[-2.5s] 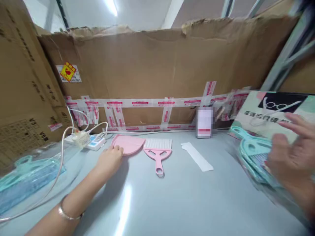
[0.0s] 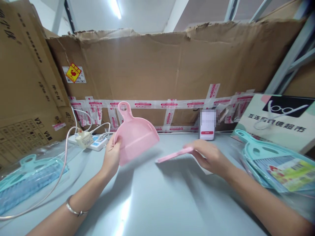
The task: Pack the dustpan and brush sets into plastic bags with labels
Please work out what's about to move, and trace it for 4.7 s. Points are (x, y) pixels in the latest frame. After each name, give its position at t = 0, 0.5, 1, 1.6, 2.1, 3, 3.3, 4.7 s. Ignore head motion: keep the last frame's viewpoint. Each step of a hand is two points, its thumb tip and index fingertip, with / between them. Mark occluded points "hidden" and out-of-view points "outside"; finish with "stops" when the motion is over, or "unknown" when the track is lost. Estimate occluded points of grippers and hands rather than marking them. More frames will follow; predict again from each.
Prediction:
pink dustpan: (134, 136) (151, 155) (159, 166) (159, 164) (159, 174) (160, 176) (159, 176) (160, 163)
pink brush with white bristles: (180, 153) (164, 159) (158, 154) (157, 154) (158, 163) (158, 166) (157, 166) (159, 156)
printed label card with white back: (206, 169) (206, 169) (206, 169) (206, 169) (206, 169) (206, 169) (206, 169) (200, 160)
left hand: (123, 136)/(123, 130) (145, 148)/(149, 144) (151, 153)/(151, 144) (147, 152)/(148, 149) (150, 156)/(153, 155) (160, 144)/(159, 154) (159, 146)/(157, 157) (149, 156)/(150, 153)
right hand: (190, 152)/(182, 153) (173, 149)/(170, 151) (166, 141)/(165, 142) (164, 143)/(168, 137) (167, 154)/(165, 155) (164, 153)/(158, 151) (163, 154)/(157, 152) (197, 165)/(202, 158)

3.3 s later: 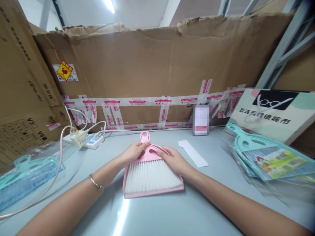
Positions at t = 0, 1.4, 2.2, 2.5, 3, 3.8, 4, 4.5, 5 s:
pink dustpan: (152, 170) (153, 158) (151, 157) (150, 159) (147, 155) (147, 146) (150, 148) (155, 152) (167, 141)
pink brush with white bristles: (150, 161) (152, 152) (150, 151) (149, 149) (146, 148) (144, 139) (146, 140) (151, 144) (163, 134)
printed label card with white back: (194, 153) (192, 154) (191, 125) (146, 156) (145, 169) (148, 146) (150, 148) (157, 151) (170, 142)
clear plastic bag: (54, 153) (54, 153) (54, 153) (54, 153) (54, 153) (54, 153) (54, 153) (54, 153) (105, 153)
left hand: (152, 142)/(151, 152) (142, 152)/(144, 149) (141, 150)/(142, 148) (143, 155)/(144, 149) (140, 150)/(142, 148) (141, 149)/(140, 143) (144, 150)/(143, 143) (46, 135)/(42, 136) unknown
right hand: (156, 149)/(150, 148) (190, 159)/(195, 152) (189, 130)/(184, 122) (161, 161)/(150, 160) (155, 175)/(144, 160) (168, 141)/(175, 131) (162, 143)/(157, 139) (158, 149)/(158, 143) (168, 140)/(170, 133)

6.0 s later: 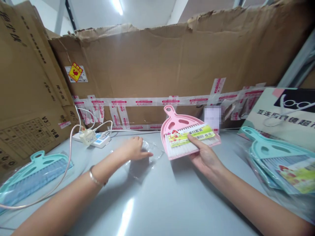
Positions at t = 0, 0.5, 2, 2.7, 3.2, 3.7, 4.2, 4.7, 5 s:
pink dustpan: (187, 134) (172, 150) (165, 161) (165, 150) (156, 142) (159, 142) (160, 139) (158, 139) (156, 142)
pink brush with white bristles: (183, 128) (167, 142) (160, 150) (162, 141) (154, 135) (157, 137) (159, 133) (156, 133) (154, 137)
printed label card with white back: (191, 136) (176, 148) (172, 157) (168, 150) (156, 141) (159, 144) (160, 140) (158, 141) (156, 149)
clear plastic bag: (145, 159) (130, 141) (160, 143) (163, 139) (155, 134) (158, 139) (159, 139) (156, 146) (155, 149)
left hand: (150, 153)/(145, 147) (125, 155)/(126, 149) (157, 168)/(163, 161) (155, 155)/(155, 148) (143, 145)/(145, 142) (149, 157)/(152, 144) (147, 152)/(146, 152) (142, 146)/(147, 146) (146, 151)/(146, 153)
right hand: (186, 135)/(190, 127) (175, 145)/(173, 138) (169, 156)/(166, 150) (172, 148)/(170, 143) (175, 149)/(170, 138) (172, 147)/(169, 144) (172, 150)/(170, 144) (171, 150)/(171, 146) (173, 147)/(168, 146)

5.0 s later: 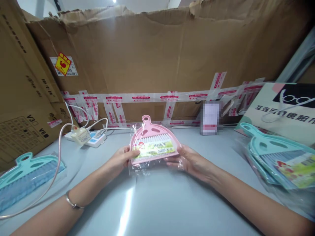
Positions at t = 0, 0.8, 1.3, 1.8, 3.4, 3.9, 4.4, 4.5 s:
pink dustpan: (154, 142) (157, 138) (155, 134) (153, 139) (163, 149) (163, 147) (145, 144) (145, 143)
pink brush with white bristles: (153, 136) (156, 133) (155, 131) (153, 138) (160, 144) (159, 142) (141, 142) (143, 144)
printed label card with white back: (154, 149) (155, 146) (155, 150) (154, 156) (177, 156) (176, 154) (178, 142) (178, 142)
clear plastic bag: (154, 149) (157, 141) (154, 134) (153, 138) hidden (38, 144) stops
left hand: (143, 152)/(144, 153) (142, 157)/(143, 148) (138, 149)/(137, 142) (146, 159)/(145, 150) unknown
right hand: (173, 147)/(168, 145) (174, 149)/(176, 131) (172, 156)/(173, 139) (170, 152)/(166, 142) (172, 147)/(169, 144) (172, 145)/(167, 141) (175, 132)/(183, 122) (169, 135)/(176, 119)

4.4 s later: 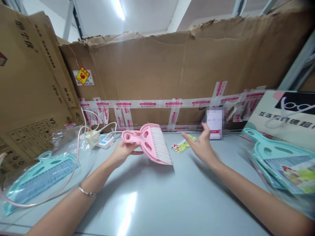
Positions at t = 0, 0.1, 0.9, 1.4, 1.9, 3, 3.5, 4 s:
pink dustpan: (154, 144) (154, 142) (123, 155) (135, 146) stops
pink brush with white bristles: (150, 142) (152, 143) (155, 154) (161, 152) stops
teal dustpan: (281, 159) (281, 159) (281, 159) (275, 153) (270, 148) (170, 147) (171, 143) (162, 143)
teal brush with blue bristles: (277, 156) (277, 156) (277, 156) (270, 150) (263, 144) (165, 144) (167, 140) (160, 143)
printed label card: (299, 176) (299, 176) (299, 176) (299, 166) (299, 157) (182, 150) (183, 144) (206, 150)
clear plastic bag: (288, 167) (288, 167) (288, 167) (287, 161) (286, 154) (128, 118) (70, 134) (70, 134)
left hand: (141, 142)/(141, 134) (143, 144)/(143, 134) (115, 165)/(122, 163) (120, 154)/(133, 145) (145, 157)/(149, 144) (102, 111)/(101, 122) unknown
right hand: (180, 134)/(187, 126) (174, 137)/(180, 123) (159, 157)/(158, 161) unknown

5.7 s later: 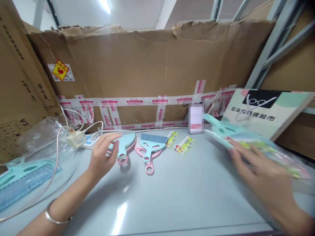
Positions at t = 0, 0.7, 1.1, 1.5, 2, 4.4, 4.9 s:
teal dustpan: (241, 138) (144, 141) (143, 137) (143, 152) (165, 134) (125, 139) (125, 139)
teal brush with blue bristles: (235, 134) (140, 135) (141, 133) (143, 149) (161, 131) (154, 141) (154, 141)
printed label card: (261, 149) (146, 143) (150, 153) (160, 159) (174, 139) (191, 156) (191, 156)
clear plastic bag: (251, 144) (149, 148) (137, 131) (133, 150) (59, 118) (45, 137) (45, 137)
bagged pink dustpan and brush set: (293, 164) (293, 164) (293, 164) (293, 164) (293, 164) hidden (138, 133)
left hand: (119, 144)/(123, 136) (131, 135)/(122, 130) (118, 118)/(110, 126) (127, 126)/(128, 125) (35, 120)/(33, 123) (122, 135)/(125, 129) (124, 127)/(122, 127)
right hand: (233, 153)/(226, 142) (160, 141)/(161, 140) (157, 141)/(156, 141) (161, 143)/(160, 143) (176, 132)/(176, 128) unknown

